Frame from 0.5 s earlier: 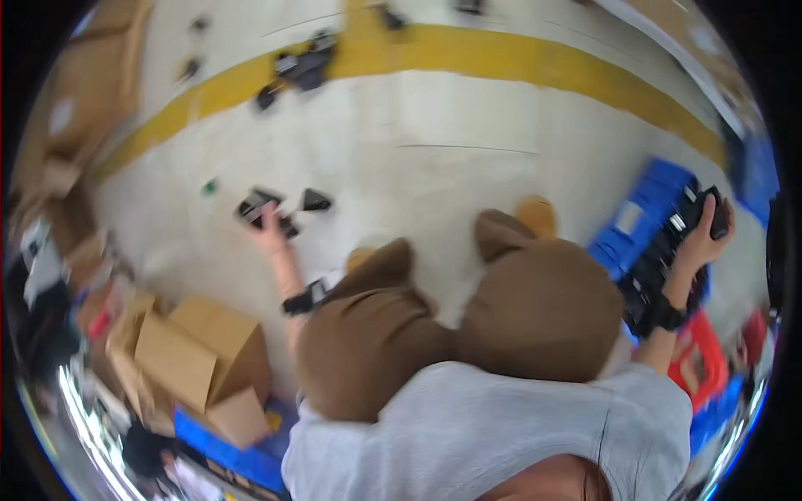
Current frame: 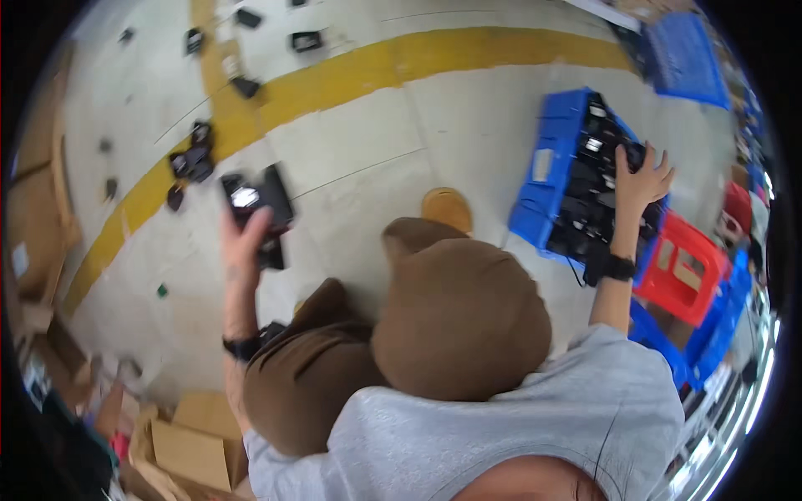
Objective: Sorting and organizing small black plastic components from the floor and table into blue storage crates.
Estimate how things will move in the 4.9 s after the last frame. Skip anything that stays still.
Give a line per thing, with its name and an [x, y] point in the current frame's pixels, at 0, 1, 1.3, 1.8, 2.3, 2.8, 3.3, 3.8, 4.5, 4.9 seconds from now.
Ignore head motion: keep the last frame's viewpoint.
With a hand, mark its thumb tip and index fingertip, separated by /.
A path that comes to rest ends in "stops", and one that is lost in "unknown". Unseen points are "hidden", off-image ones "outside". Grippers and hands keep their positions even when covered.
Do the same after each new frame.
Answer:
bunch of black plastic housings: [258, 210] [581, 145] [672, 236] hidden hidden hidden hidden hidden hidden hidden
black plastic housing: [260, 253] [260, 253] [268, 238] [295, 167] hidden hidden hidden hidden hidden hidden
black plastic housing: hidden hidden hidden [610, 89] [610, 89] [580, 90] [680, 225] hidden hidden hidden
pair of black plastic housings: [192, 147] [192, 147] [192, 147] [192, 147] [192, 147] [192, 147] [192, 147] [205, 127] [183, 143] [160, 189]
black plastic housing: [244, 86] [244, 86] [244, 86] [244, 86] [244, 86] [244, 86] [244, 86] [244, 86] [244, 86] [230, 114]
left hand: [265, 209]/[248, 185] [280, 247]/[263, 215] [268, 250]/[263, 229] [298, 189]/[274, 149] [310, 142]/[312, 81] [197, 300]/[190, 277] [183, 165]/[152, 181] [229, 134]/[203, 128] [203, 154]/[182, 152] [165, 192]/[162, 196]
right hand: [621, 147]/[651, 145] [614, 137]/[581, 105] [666, 221]/[677, 223] [654, 193]/[662, 185] [552, 43]/[548, 40] [586, 89]/[591, 78] [679, 210]/[675, 216] [688, 179]/[699, 186] [300, 69]/[282, 44] [259, 99]/[246, 83]

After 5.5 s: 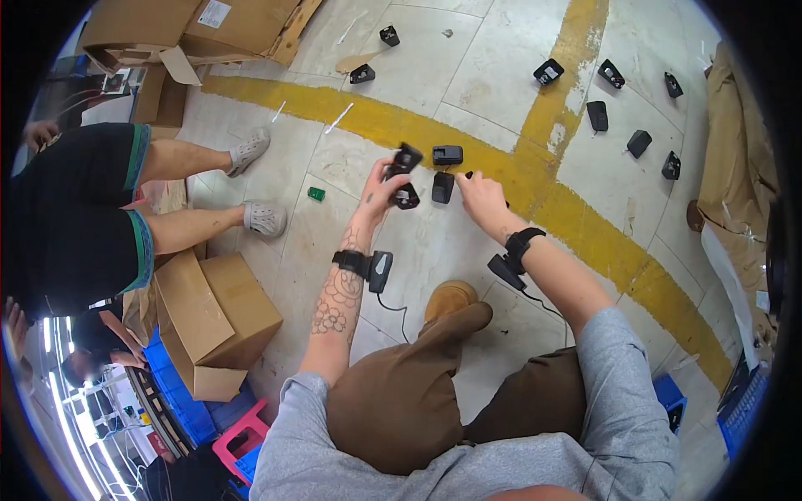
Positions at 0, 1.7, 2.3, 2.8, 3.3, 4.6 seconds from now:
pair of black plastic housings: [403, 177] outside outside outside hidden hidden
left hand: [408, 178]/[399, 163] [608, 483]/[622, 488] outside [653, 461]/[673, 458] [600, 281]/[596, 274] [673, 170]/[655, 124]
right hand: [472, 192]/[468, 182] outside/[627, 485] outside/[622, 489] outside outside [661, 422]/[659, 413]

